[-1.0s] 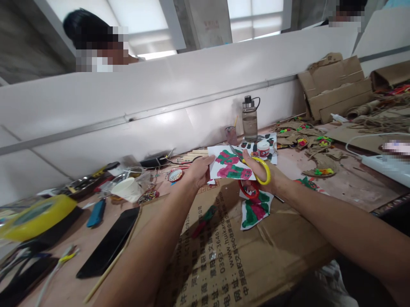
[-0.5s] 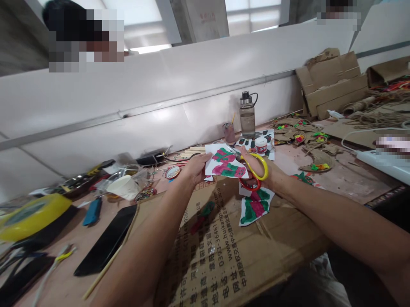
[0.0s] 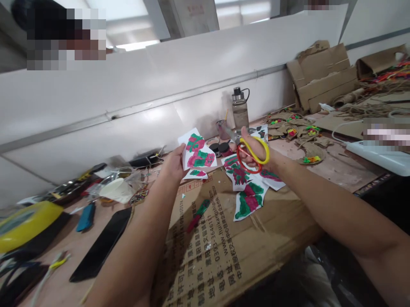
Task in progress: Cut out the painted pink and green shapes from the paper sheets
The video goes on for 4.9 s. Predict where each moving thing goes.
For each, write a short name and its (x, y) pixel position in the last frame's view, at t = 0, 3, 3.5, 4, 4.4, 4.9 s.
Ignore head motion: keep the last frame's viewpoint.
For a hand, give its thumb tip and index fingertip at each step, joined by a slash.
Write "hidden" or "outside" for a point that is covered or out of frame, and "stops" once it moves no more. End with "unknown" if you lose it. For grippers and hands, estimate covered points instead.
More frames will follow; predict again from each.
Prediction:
scissors with yellow and red handles: (245, 148) (237, 159) stops
paper sheet with several pink and green shapes: (198, 152) (255, 161) stops
paper strip with one pink and green shape: (196, 174) hidden (197, 161) (207, 154) (212, 151) (213, 149)
right hand: (241, 122)/(237, 148) (228, 164)/(227, 156) (228, 164)/(226, 154) (222, 166)/(222, 156) (223, 164)/(225, 156) (223, 165)/(226, 160)

